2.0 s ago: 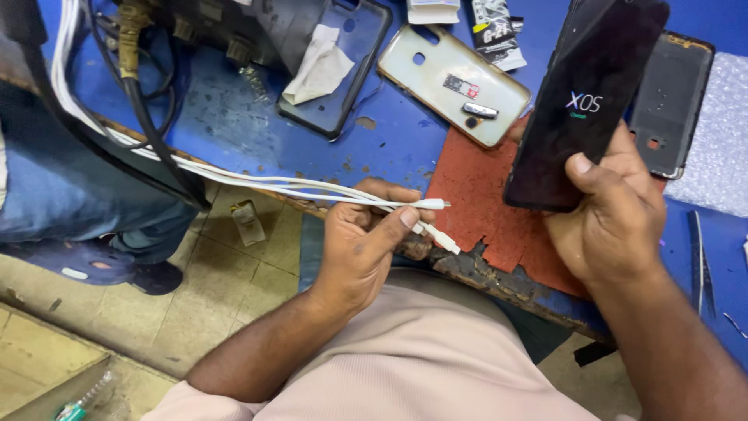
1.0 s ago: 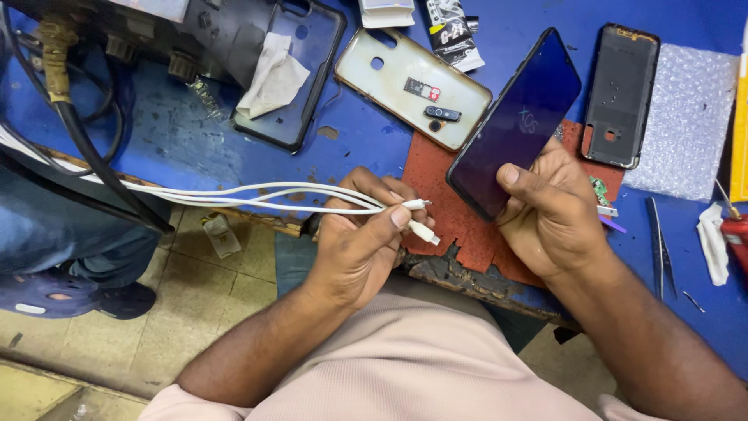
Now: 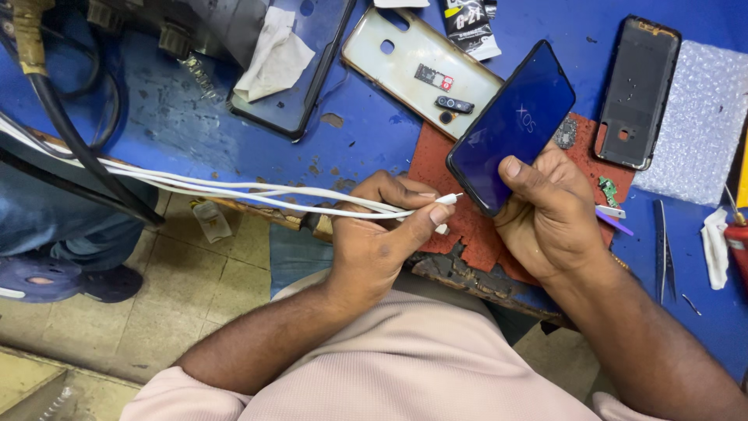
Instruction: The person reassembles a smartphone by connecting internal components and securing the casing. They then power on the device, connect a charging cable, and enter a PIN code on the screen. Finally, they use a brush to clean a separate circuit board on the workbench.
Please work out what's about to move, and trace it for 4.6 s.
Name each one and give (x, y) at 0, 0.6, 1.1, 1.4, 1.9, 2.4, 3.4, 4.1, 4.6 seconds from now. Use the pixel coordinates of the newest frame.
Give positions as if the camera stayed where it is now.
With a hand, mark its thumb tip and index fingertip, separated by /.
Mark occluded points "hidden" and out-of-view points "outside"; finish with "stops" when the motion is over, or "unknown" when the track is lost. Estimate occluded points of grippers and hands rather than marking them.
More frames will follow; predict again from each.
black smartphone: (512, 126) (515, 129) (529, 125) (541, 126) (563, 120) (500, 136) (493, 126) outside outside
white charging cables: (310, 199) (311, 202) (307, 203) (308, 204) (315, 208) (280, 232) (459, 103) stops
left hand: (439, 209)/(425, 204) (440, 214)/(426, 206) (434, 208)/(418, 205) (437, 209)/(422, 210) (401, 253)/(411, 240) (251, 293)/(233, 271) (450, 175)/(457, 150) outside outside
right hand: (508, 160)/(503, 125) (505, 161)/(490, 138) (500, 168)/(505, 138) (500, 173)/(517, 128) (519, 170)/(538, 125) (482, 187)/(480, 161) (496, 186)/(483, 154) outside (654, 129)/(668, 116)

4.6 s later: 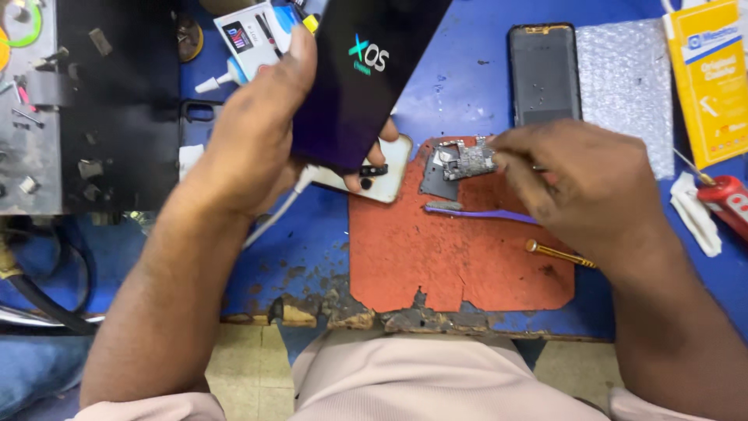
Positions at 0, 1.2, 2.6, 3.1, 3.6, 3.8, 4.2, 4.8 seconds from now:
black smartphone: (365, 58) (413, 98) (400, 75) (397, 58) (385, 55) (382, 47) (382, 47) (389, 61)
left hand: (298, 26)/(383, 83) (334, 80)/(404, 142) (316, 52)/(409, 111) (303, 41)/(404, 103) (293, 43)/(389, 103) (283, 37)/(386, 92) (291, 42)/(384, 88) (293, 53)/(369, 62)
right hand: (500, 155)/(502, 143) (391, 237)/(360, 153) (491, 141)/(482, 121) (466, 198)/(450, 172) (448, 202)/(430, 181) (438, 207)/(408, 177) (405, 212)/(359, 182) (424, 204)/(384, 172)

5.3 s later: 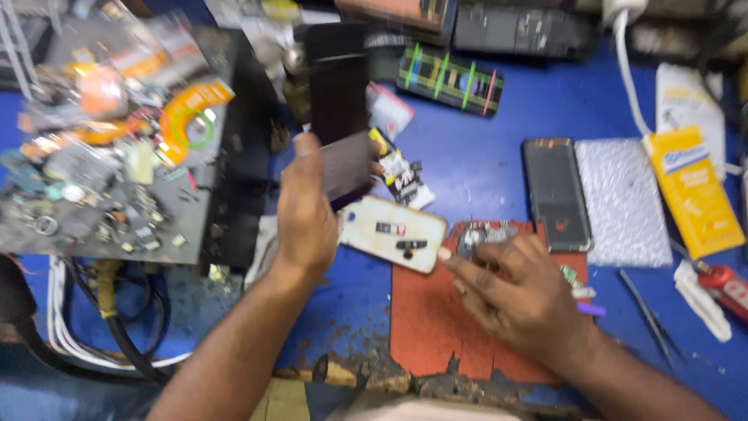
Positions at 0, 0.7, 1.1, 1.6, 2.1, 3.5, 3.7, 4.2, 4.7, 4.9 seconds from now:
black smartphone: (339, 115) (141, 131) (163, 126) (177, 106) (394, 155) (429, 164) (429, 165) (432, 174) (436, 174) (430, 167)
left hand: (303, 141)/(360, 142) (267, 232)/(104, 154) (270, 233)/(120, 134) (259, 229)/(157, 112) (343, 163)/(414, 173) (368, 169)/(418, 182) (370, 170)/(431, 198) (379, 169)/(443, 187) (384, 174)/(445, 189) (378, 169)/(438, 178)
right hand: (465, 281)/(443, 254) (470, 321)/(449, 305) (461, 316)/(450, 297) (456, 313)/(448, 293) (459, 284)/(454, 261) (439, 281)/(420, 255) (446, 279)/(429, 259) (476, 288)/(467, 270) (479, 308)/(463, 289) (489, 320)/(466, 299)

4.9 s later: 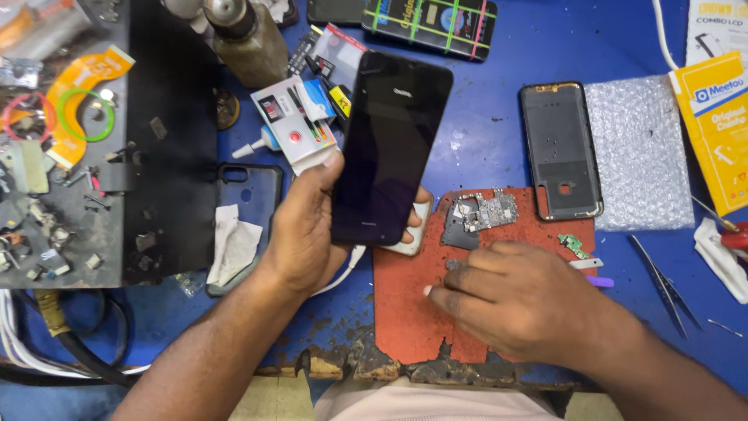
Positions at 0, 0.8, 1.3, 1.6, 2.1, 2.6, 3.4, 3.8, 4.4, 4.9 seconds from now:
black smartphone: (390, 149) (374, 142) (374, 141) (372, 141) (375, 141) (381, 144) stops
purple toothbrush: (596, 281) (512, 276) (528, 268) (535, 268) (478, 260) stops
left hand: (331, 154)/(402, 160) (318, 150)/(393, 156) (317, 150)/(392, 154) (316, 149)/(390, 155) (315, 148)/(391, 154) (319, 153)/(393, 152) stops
right hand: (463, 313)/(438, 291) (493, 290)/(499, 266) (511, 279)/(516, 256) (515, 278)/(525, 254) (473, 297)/(493, 281) (470, 300)/(490, 284) (471, 300)/(491, 285) (471, 316)/(490, 304) (472, 317)/(477, 301) (469, 317)/(474, 298)

